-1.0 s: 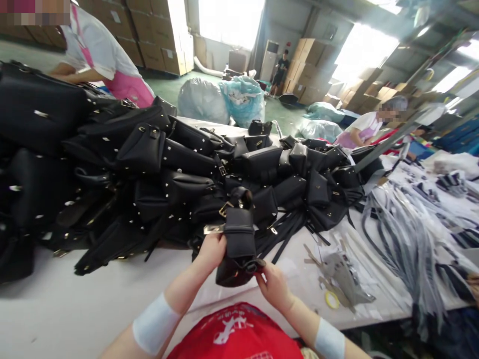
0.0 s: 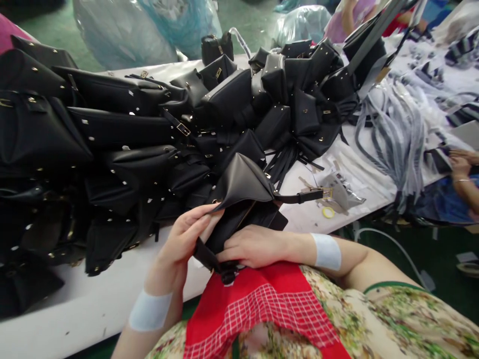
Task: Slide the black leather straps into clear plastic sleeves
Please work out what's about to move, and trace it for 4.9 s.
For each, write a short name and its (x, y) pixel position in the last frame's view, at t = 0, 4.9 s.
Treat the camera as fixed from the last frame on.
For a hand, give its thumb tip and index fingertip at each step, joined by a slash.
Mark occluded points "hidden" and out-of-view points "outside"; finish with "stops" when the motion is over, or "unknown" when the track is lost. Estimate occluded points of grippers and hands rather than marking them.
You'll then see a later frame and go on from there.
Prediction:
black leather handbag: (239, 207) (194, 244)
right hand: (233, 257)/(214, 262) (115, 327)/(122, 314)

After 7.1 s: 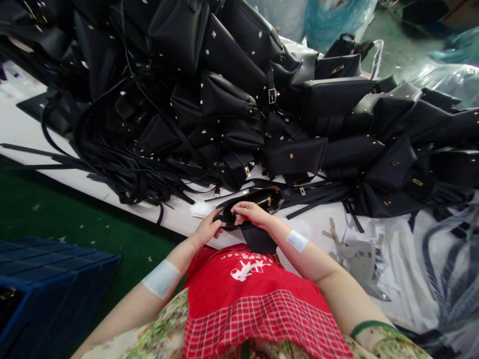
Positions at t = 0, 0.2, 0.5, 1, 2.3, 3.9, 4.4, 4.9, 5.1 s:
black leather handbag: (296, 157) (296, 157) (296, 157) (296, 157) (296, 157) (296, 157) (290, 146) (289, 153) (289, 155)
left hand: (222, 221)/(223, 209) (223, 217)/(223, 209) (222, 217)/(223, 209) (223, 218)/(224, 210) (221, 214)/(223, 208) (213, 195)/(213, 192) (215, 201)/(214, 199) (219, 204)/(219, 201) (215, 208)/(214, 204)
right hand: (234, 209)/(231, 211) (231, 211)/(228, 212) (231, 209)/(236, 217) (225, 219)/(226, 220) (225, 213)/(227, 211) (324, 150)/(326, 155) (322, 149)/(320, 146) unknown

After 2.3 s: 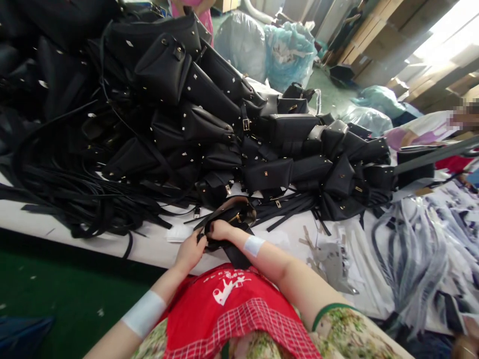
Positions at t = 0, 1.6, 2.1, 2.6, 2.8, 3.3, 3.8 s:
black leather handbag: (268, 176) (268, 176) (266, 164) (265, 171) (265, 173) (271, 192) (256, 225)
left hand: (204, 236)/(205, 229) (196, 216)/(194, 214) (197, 223)/(195, 221) (201, 225)/(200, 222) (197, 230)/(196, 227) (218, 219)/(216, 217) (224, 237)/(226, 229)
right hand: (207, 235)/(209, 232) (292, 169)/(293, 173) (290, 168)/(288, 166) unknown

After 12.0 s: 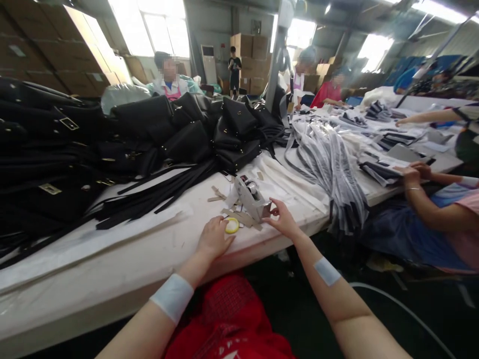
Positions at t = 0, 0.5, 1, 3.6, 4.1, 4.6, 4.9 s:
grey metal tape dispenser: (249, 199) (249, 198) (250, 199) hidden hidden (234, 203) (234, 203)
left hand: (232, 236)/(229, 224) (234, 233)/(231, 222) (224, 238)/(218, 225) unknown
right hand: (265, 219)/(269, 202) (250, 216)/(255, 208) (250, 218)/(259, 210) outside outside outside outside

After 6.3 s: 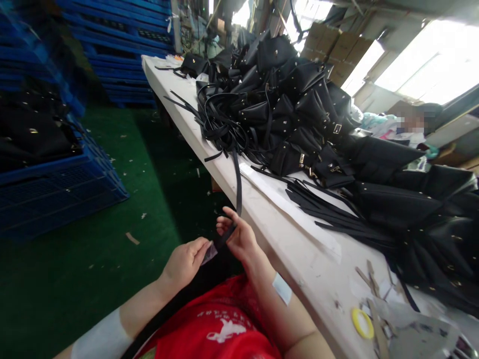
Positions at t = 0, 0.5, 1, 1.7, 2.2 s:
clear plastic sleeve: (209, 253) (192, 241) (184, 247) (223, 227) (285, 240)
black leather strap: (234, 224) (235, 200) (232, 212) (239, 221) (302, 239)
left hand: (207, 242)/(208, 251) (189, 233)/(192, 242) (188, 237)/(188, 247) (225, 217)/(227, 223) unknown
right hand: (228, 218)/(223, 216) (215, 209)/(201, 206) (217, 211)/(204, 209) (228, 224)/(217, 215) (349, 228)/(325, 230)

